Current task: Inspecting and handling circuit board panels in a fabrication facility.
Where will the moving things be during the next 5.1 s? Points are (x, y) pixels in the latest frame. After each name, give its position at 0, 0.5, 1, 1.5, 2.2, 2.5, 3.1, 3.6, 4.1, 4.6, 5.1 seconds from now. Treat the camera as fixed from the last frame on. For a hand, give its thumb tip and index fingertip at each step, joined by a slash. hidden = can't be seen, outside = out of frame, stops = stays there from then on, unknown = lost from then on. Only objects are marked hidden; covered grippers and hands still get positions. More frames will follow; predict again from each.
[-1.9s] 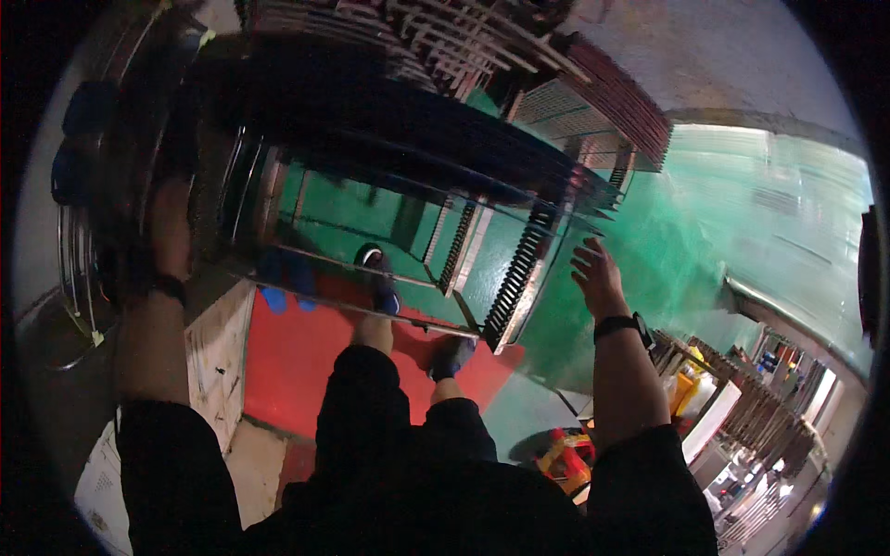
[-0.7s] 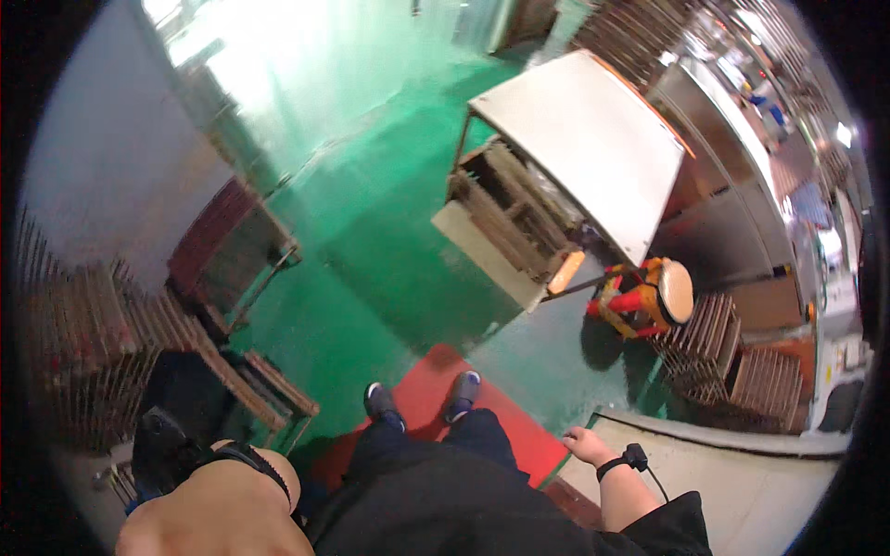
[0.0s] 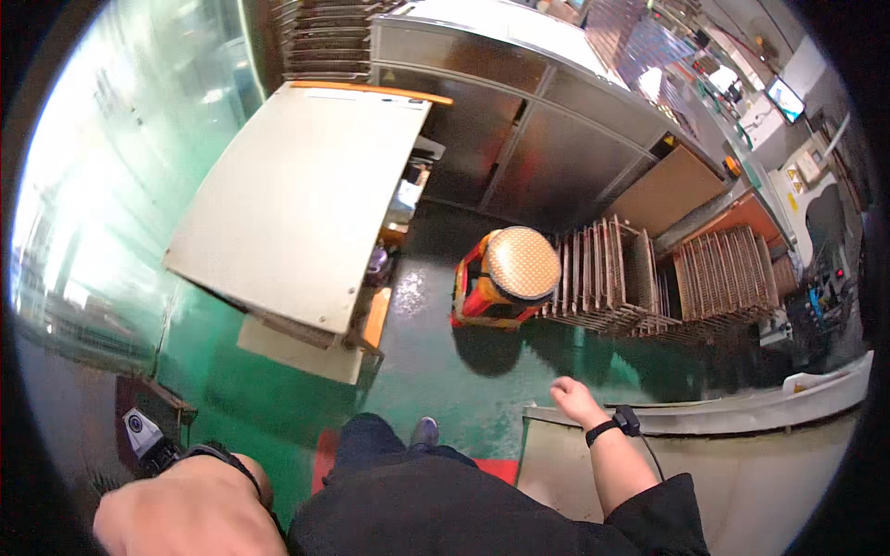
right hand: (550, 393)/(552, 389) (564, 323)/(565, 322) (510, 88)/(509, 77) (472, 36)/(466, 29) (457, 30)/(449, 23) (457, 36)/(442, 24) (458, 33)/(440, 19) (460, 38)/(446, 23) stops

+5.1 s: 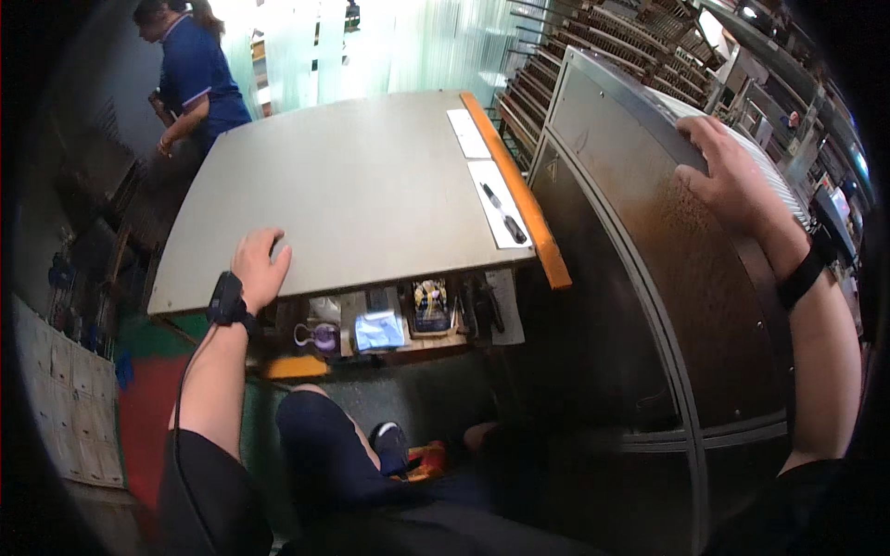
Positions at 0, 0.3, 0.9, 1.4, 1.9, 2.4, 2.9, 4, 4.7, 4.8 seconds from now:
left hand: (284, 251)/(279, 236) (283, 249)/(278, 235) (277, 264)/(273, 240) (332, 404)/(327, 386) (325, 385)/(315, 385) (323, 391)/(312, 395) (321, 404)/(312, 401) (299, 394)/(302, 394) (317, 390)/(313, 383) (323, 391)/(319, 384)
right hand: (688, 171)/(686, 127) (688, 170)/(686, 126) (692, 161)/(687, 119) (691, 162)/(685, 118) (691, 163)/(686, 118) (691, 162)/(684, 114) (689, 162)/(685, 115) (696, 181)/(689, 145) (709, 177)/(696, 144) (709, 176)/(697, 143)

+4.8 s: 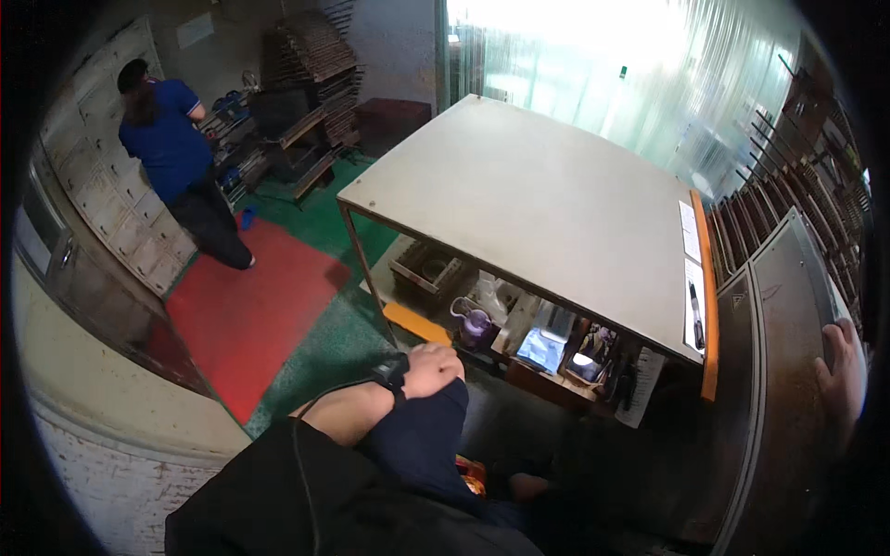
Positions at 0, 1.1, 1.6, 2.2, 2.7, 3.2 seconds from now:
right hand: (831, 369)/(837, 337) (826, 364)/(834, 332) (825, 361)/(831, 330) (836, 365)/(855, 329) unknown

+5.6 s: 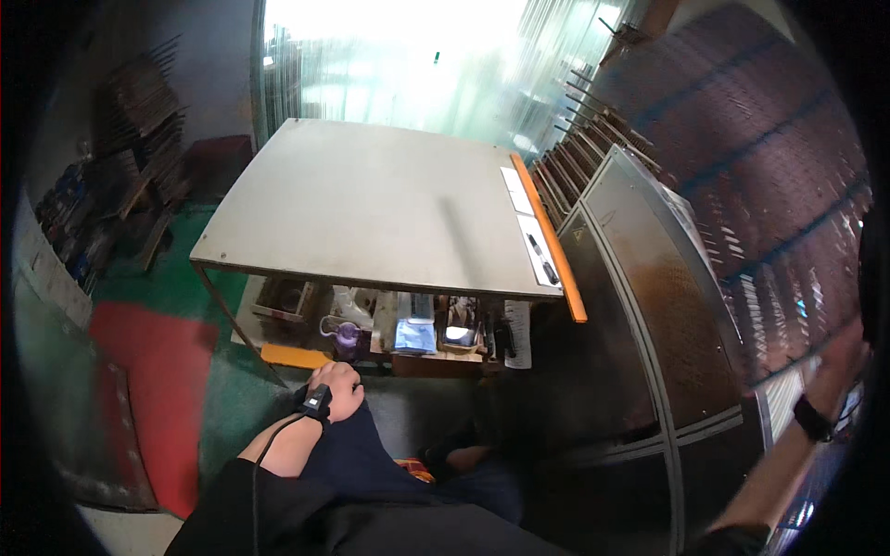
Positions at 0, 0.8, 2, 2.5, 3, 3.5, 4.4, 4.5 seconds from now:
copper circuit board panel with blue stripes: (751, 188) (514, 151) (331, 224) (343, 223) (345, 227) (346, 227) (359, 230) (358, 229)
left hand: (360, 389)/(355, 384) (354, 387)/(351, 383) (351, 386)/(347, 381) (348, 384)/(345, 381) (349, 383)/(345, 378) (309, 361)/(312, 353) (240, 291)/(242, 277) (240, 291)/(242, 278)

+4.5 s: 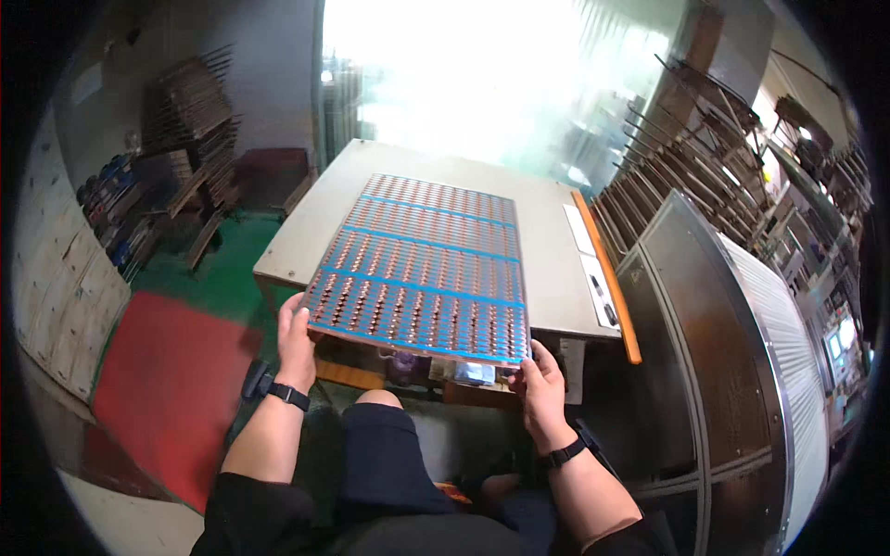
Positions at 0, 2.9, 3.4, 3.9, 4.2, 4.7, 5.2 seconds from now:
copper circuit board panel with blue stripes: hidden hidden (840, 402) (818, 282) (713, 207) (589, 150) (474, 131)
left hand: (303, 309)/(306, 296) (414, 421)/(411, 416) (412, 420)/(409, 414) (418, 423)/(415, 418) (412, 420)/(407, 418) stops

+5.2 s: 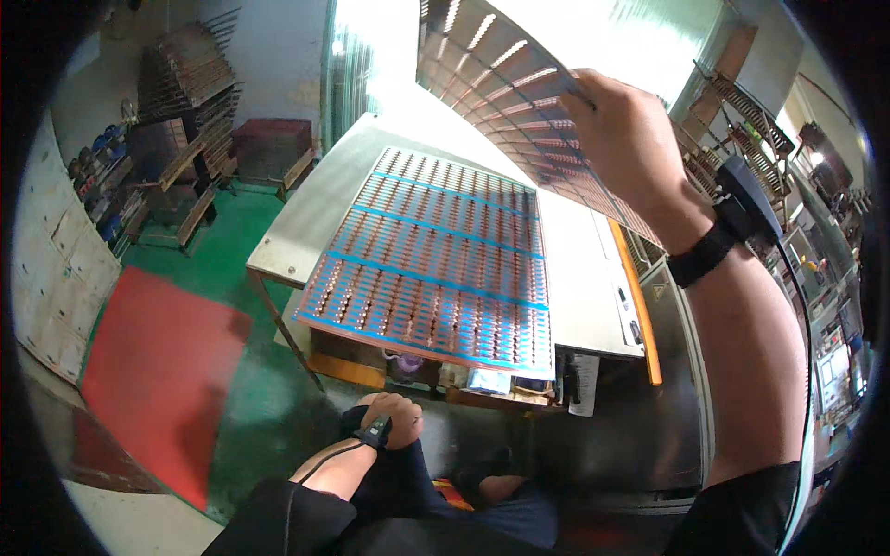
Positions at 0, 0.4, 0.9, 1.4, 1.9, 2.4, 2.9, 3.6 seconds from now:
copper circuit board panel with blue stripes: (515, 118) (449, 223) (439, 245) (441, 248) stops
right hand: (572, 91)/(576, 92) (445, 275)/(436, 254) (421, 334)/(409, 301) (456, 357)/(462, 313) (512, 377)/(521, 340) (641, 342)/(644, 316) (767, 370)/(771, 340) (768, 374)/(767, 348)

